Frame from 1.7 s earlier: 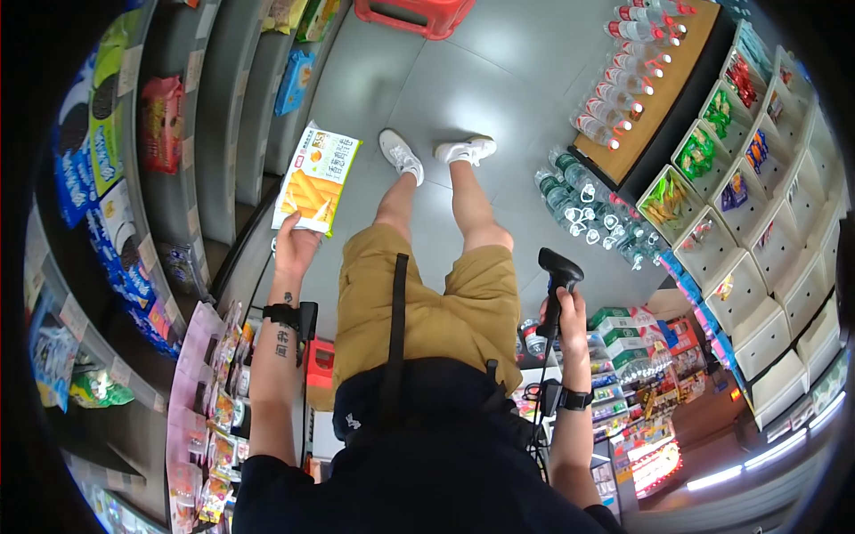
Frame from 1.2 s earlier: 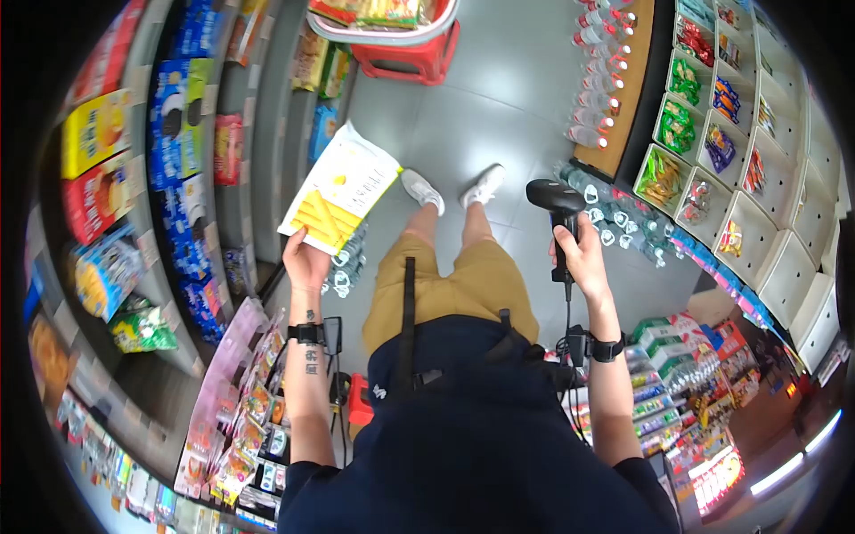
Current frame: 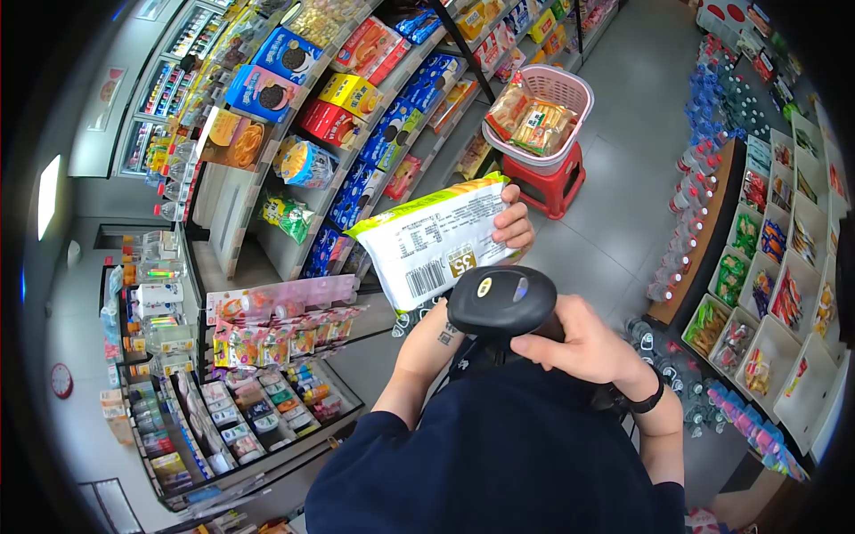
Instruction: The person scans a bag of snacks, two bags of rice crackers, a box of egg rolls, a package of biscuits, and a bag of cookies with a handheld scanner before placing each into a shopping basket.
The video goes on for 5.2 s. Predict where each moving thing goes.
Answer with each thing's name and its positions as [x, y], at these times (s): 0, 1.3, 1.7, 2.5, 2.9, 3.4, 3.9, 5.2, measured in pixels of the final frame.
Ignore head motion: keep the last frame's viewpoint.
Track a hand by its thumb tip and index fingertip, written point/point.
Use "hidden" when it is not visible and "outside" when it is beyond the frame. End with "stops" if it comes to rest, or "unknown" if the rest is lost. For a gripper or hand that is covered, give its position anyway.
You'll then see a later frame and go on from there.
black handheld barcode scanner: [504, 302] [532, 74] [532, 46] [579, 2] [590, 5] [619, 37] [658, 35] [597, 175]
white and yellow egg roll pack: [434, 240] [477, 125] [489, 107] [532, 82] [536, 95] [561, 134] [550, 96] [547, 95]
left hand: [488, 199]/[504, 198] [502, 82]/[516, 80] [504, 69]/[521, 70] [537, 67]/[556, 55] [544, 86]/[564, 69] [549, 119]/[543, 134] [552, 90]/[534, 102] [574, 321]/[576, 325]
right hand: [516, 343]/[515, 324] [536, 78]/[545, 98] [533, 43]/[540, 59] [595, 1]/outside outside [637, 36]/[625, 30] [670, 39]/[662, 34] [617, 175]/[615, 165]

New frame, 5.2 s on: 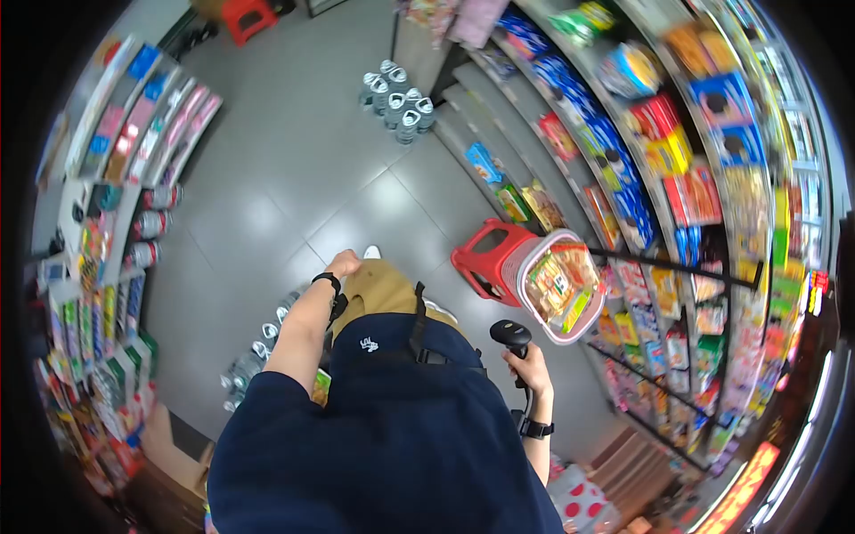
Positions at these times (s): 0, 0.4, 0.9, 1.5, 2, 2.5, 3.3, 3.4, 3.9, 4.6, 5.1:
black handheld barcode scanner: [510, 335] [484, 289] [493, 225] [518, 208] [464, 194] [410, 228] [402, 217] [402, 218] [421, 214] [505, 234] [497, 326]
white and yellow egg roll pack: hidden hidden hidden hidden hidden hidden hidden hidden [461, 114] [489, 162] [511, 236]
left hand: [361, 264]/[356, 263] [341, 275]/[339, 279] [318, 228]/[317, 236] [410, 142]/[406, 142] [433, 131]/[432, 130] [463, 110]/[468, 96] [452, 97]/[455, 94] [450, 102]/[453, 97] [446, 110]/[449, 102] [455, 129]/[471, 129] [482, 192]/[524, 198]
right hand: [506, 355]/[514, 355] [481, 309]/[488, 308] [489, 243]/[497, 246] [514, 217]/[519, 222] [453, 196]/[456, 206] [398, 222]/[399, 228] [396, 206]/[392, 215] [395, 207]/[392, 216] [414, 204]/[411, 215] [493, 214]/[487, 221] [481, 278]/[486, 303]

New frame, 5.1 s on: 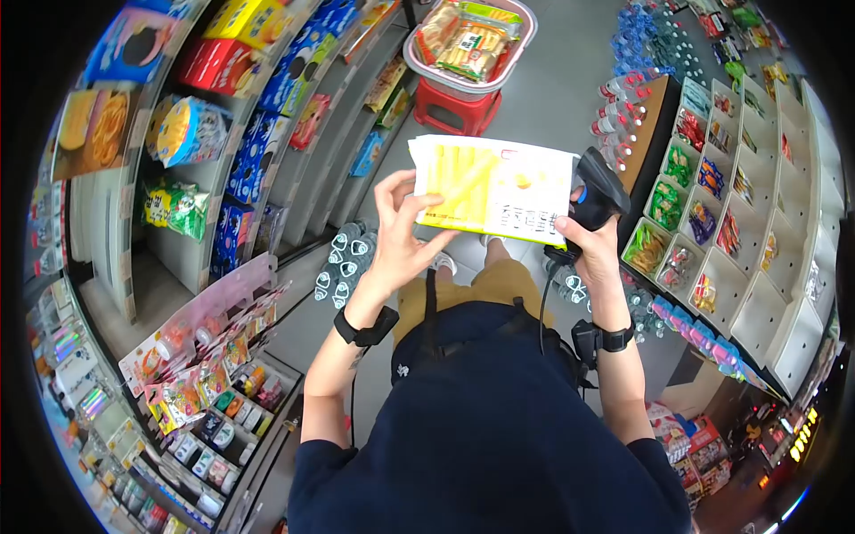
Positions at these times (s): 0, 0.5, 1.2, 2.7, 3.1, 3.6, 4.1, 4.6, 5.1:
black handheld barcode scanner: [600, 186] [664, 137] [571, 14] [530, 6] [530, 10] [603, 53] [631, 99] [576, 131] [569, 186]
white and yellow egg roll pack: [492, 188] [537, 178] [490, 112] [483, 85] [481, 90] [445, 68] [461, 41] [454, 74] [454, 74]
left hand: [451, 231]/[442, 193] [571, 172]/[575, 102] [493, 76]/[490, 20] [469, 34]/[459, 18] [473, 30]/[468, 17] [468, 19]/[452, 12] [484, 33]/[468, 10] [431, 170]/[430, 172] [454, 252]/[449, 260]
right hand: [555, 219]/[574, 196] [639, 162]/[646, 134] [537, 41]/[553, 29] [558, 25]/[554, 4] [557, 28]/[558, 11] [609, 67]/[616, 60] [629, 110]/[638, 108] [580, 142]/[587, 137] [577, 199]/[578, 186]

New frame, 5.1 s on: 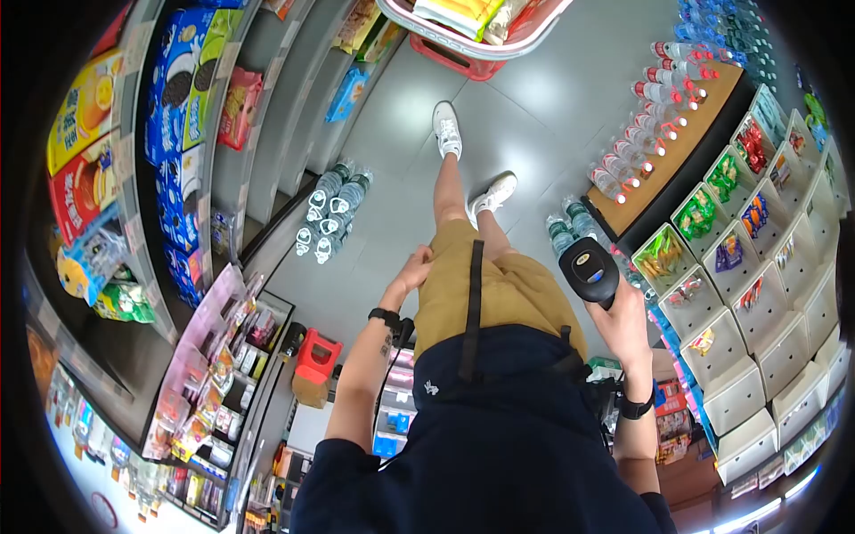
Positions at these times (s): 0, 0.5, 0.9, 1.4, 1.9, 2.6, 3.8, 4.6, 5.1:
black handheld barcode scanner: [589, 271] [586, 296] [578, 306] [556, 308] [444, 283] [473, 295] [484, 296] [471, 281] [478, 279]
left hand: [438, 255]/[432, 258] [438, 300]/[434, 303] [426, 295]/[424, 298] [391, 292]/[394, 295] [358, 276]/[357, 281] [398, 299]/[392, 288] [412, 303]/[408, 294] [425, 300]/[420, 292] [420, 262]/[426, 252]
right hand: [592, 297]/[601, 276] [588, 319]/[597, 302] [582, 327]/[590, 310] [563, 334]/[573, 316] [454, 310]/[460, 288] [478, 314]/[483, 297] [483, 312]/[489, 300] [472, 296]/[477, 282] [479, 294]/[482, 281]

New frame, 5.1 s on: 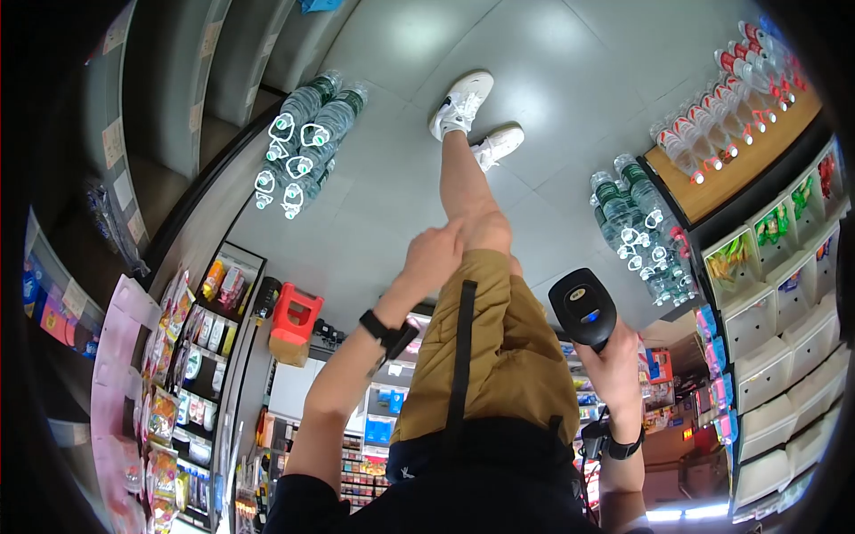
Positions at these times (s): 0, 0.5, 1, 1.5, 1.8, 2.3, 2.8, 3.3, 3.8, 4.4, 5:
black handheld barcode scanner: [583, 307] [585, 306] [585, 310] [587, 300] [583, 297] [580, 306] [591, 313] [615, 309] [606, 290] [615, 272] [611, 284]
left hand: [455, 241]/[463, 222] [467, 228]/[477, 214] [477, 253]/[472, 252] [504, 226]/[510, 212] [505, 226]/[505, 214] [483, 237]/[481, 236] [494, 253]/[462, 263] outside unknown
right hand: [582, 335]/[592, 312] [582, 336]/[592, 313] [580, 341]/[590, 316] [581, 332]/[590, 309] [579, 330]/[586, 308] [577, 339]/[584, 312] [587, 343]/[598, 320] [606, 333]/[614, 319] [596, 308]/[602, 304] [606, 291]/[614, 281] [600, 310]/[611, 295]

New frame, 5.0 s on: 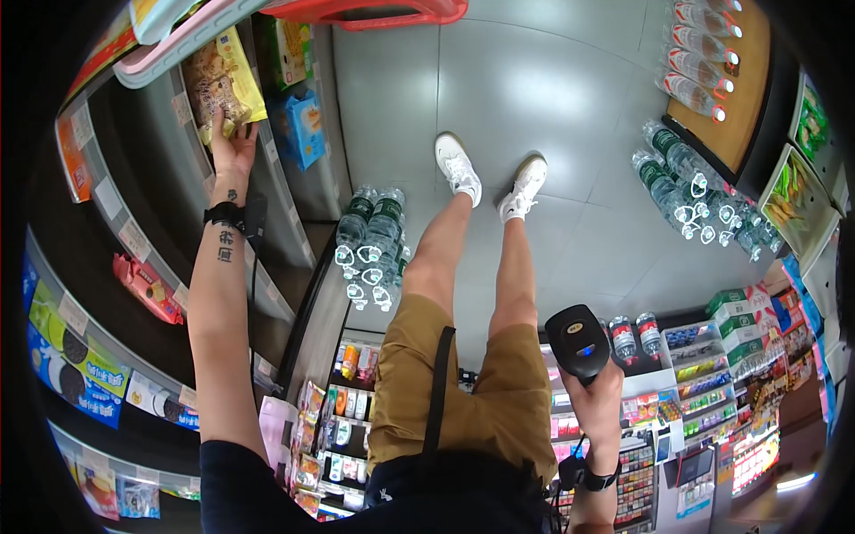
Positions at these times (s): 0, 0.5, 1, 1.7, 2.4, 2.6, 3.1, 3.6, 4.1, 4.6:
black handheld barcode scanner: [578, 342] [583, 357] [603, 412] hidden hidden hidden hidden outside hidden hidden
pale yellow cookie bag: [224, 83] [259, 139] [400, 272] hidden outside outside outside [376, 502] [182, 523] hidden
left hand: [221, 108]/[227, 108] [253, 171]/[272, 159] [375, 318]/[387, 291] unknown
right hand: [569, 369]/[579, 353] [576, 389]/[585, 369] [598, 437]/[614, 416] unknown

